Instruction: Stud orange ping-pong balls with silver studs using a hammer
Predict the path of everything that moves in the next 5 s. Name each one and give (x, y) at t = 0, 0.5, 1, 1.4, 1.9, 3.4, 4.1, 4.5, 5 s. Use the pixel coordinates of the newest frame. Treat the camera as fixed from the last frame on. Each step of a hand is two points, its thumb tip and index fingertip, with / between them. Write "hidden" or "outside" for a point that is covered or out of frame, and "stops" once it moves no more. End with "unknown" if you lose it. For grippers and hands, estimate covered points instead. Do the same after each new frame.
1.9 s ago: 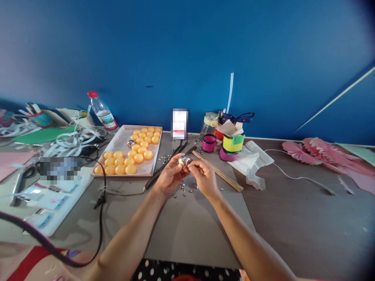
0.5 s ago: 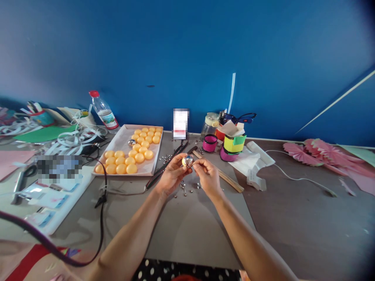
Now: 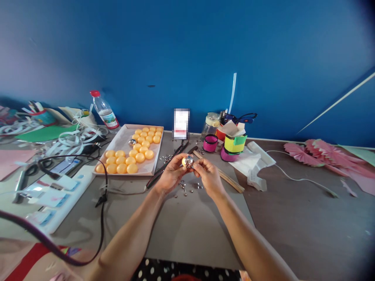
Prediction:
left hand: (187, 168)/(188, 157) (189, 168)/(191, 159) (180, 162)/(180, 153) (182, 163)/(182, 154) (182, 164)/(182, 154) (193, 171)/(193, 163) (187, 164)/(185, 156) (191, 166)/(188, 158) (192, 168)/(190, 159)
right hand: (194, 164)/(194, 167) (194, 164)/(199, 167) (199, 176)/(194, 174) (201, 181)/(195, 182) (199, 179)/(195, 181) (194, 166)/(197, 168) (201, 187)/(197, 189) (194, 168)/(195, 171) (193, 167)/(193, 170)

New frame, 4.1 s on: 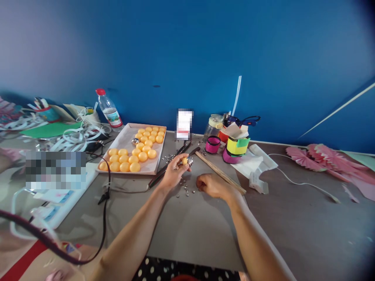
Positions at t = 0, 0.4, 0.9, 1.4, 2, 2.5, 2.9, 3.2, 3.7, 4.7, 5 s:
left hand: (190, 165)/(187, 156) (193, 167)/(191, 158) (195, 168)/(193, 159) (194, 170)/(194, 161) (188, 163)/(185, 154) (186, 162)/(184, 154) (186, 162)/(183, 155) (185, 160)/(183, 157) (184, 159)/(184, 156) (188, 163)/(186, 157) (185, 161)/(185, 154)
right hand: (203, 188)/(199, 190) (197, 169)/(197, 171) (196, 167)/(196, 171) (196, 167)/(198, 170) (195, 175)/(193, 173) (198, 191)/(193, 189) (199, 191)/(194, 190) (198, 173)/(191, 172) (198, 164)/(198, 167) stops

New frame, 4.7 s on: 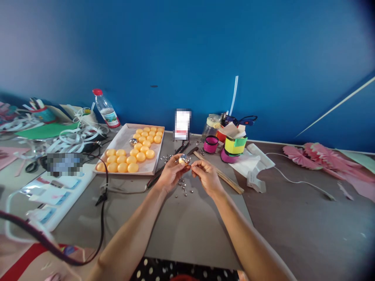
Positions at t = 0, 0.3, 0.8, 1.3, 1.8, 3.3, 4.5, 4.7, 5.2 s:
left hand: (186, 163)/(184, 157) (183, 161)/(183, 154) (186, 164)/(187, 157) (188, 164)/(188, 158) (190, 166)/(189, 159) (179, 156)/(180, 158) (187, 164)/(184, 156) (188, 164)/(185, 156) (191, 166)/(187, 158)
right hand: (193, 167)/(193, 167) (194, 166)/(194, 165) (194, 166)/(194, 165) (194, 166)/(195, 167) (194, 167)/(196, 170) (194, 186)/(194, 187) (194, 166)/(195, 165) stops

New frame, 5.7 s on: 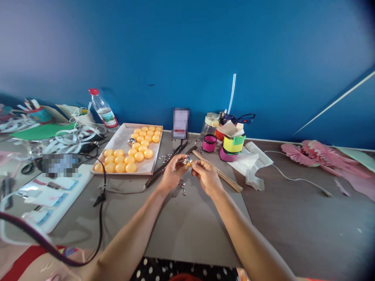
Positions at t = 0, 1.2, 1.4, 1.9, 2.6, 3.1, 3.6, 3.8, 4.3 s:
partly studded orange ping-pong ball: (186, 162) (180, 157) (182, 158) (183, 159) (188, 161) (188, 163) (180, 156) (180, 157) (183, 158)
left hand: (190, 166)/(187, 158) (181, 159)/(177, 153) (183, 160)/(179, 154) (183, 160)/(179, 154) (189, 165)/(184, 157) (191, 167)/(187, 159) (181, 158)/(176, 153) (181, 158)/(176, 153) (183, 160)/(179, 154)
right hand: (192, 165)/(193, 166) (187, 184)/(184, 182) (186, 185)/(182, 186) (191, 166)/(192, 166) (192, 164)/(194, 165) (191, 164)/(194, 167) (190, 196)/(186, 194) (191, 198)/(186, 200) (192, 167)/(195, 166)

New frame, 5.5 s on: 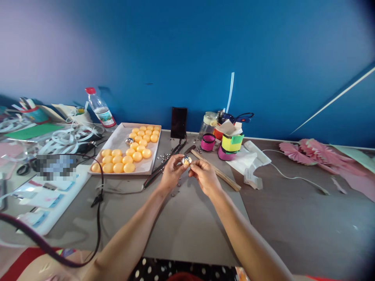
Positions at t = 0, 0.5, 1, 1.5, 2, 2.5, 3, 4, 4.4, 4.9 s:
partly studded orange ping-pong ball: (186, 161) (179, 157) (177, 156) (180, 158) (184, 160) (185, 160) (182, 159) (177, 156) stops
left hand: (188, 165)/(183, 158) (180, 159)/(176, 154) (177, 157)/(174, 154) (180, 159)/(177, 155) (184, 161)/(181, 157) (186, 163)/(182, 158) (182, 160)/(180, 157) (177, 157)/(174, 154) stops
right hand: (190, 164)/(192, 166) (185, 173)/(185, 172) (183, 186)/(181, 189) (190, 166)/(191, 166) (190, 164)/(191, 164) (189, 164)/(190, 165) (191, 164)/(192, 165) (183, 183)/(180, 185) (189, 181)/(186, 182) (190, 174)/(186, 175)

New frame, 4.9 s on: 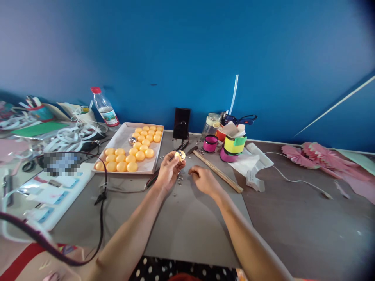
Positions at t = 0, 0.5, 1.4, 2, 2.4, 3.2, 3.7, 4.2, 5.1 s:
partly studded orange ping-pong ball: (180, 156) (185, 159) (188, 161) (186, 160) (180, 156) (181, 156) (185, 159) (187, 160) (189, 161)
left hand: (180, 157)/(177, 154) (185, 160)/(182, 156) (190, 163)/(187, 158) (186, 160)/(183, 157) (179, 157)/(176, 154) (180, 157)/(178, 154) (183, 159)/(183, 154) (186, 161)/(185, 156) (190, 164)/(187, 158)
right hand: (192, 175)/(188, 176) (194, 165)/(196, 162) (193, 165)/(194, 166) (193, 165)/(196, 168) (180, 193)/(176, 193) (187, 176)/(188, 175) (194, 165)/(193, 162) (191, 165)/(191, 166) (192, 164)/(195, 167)

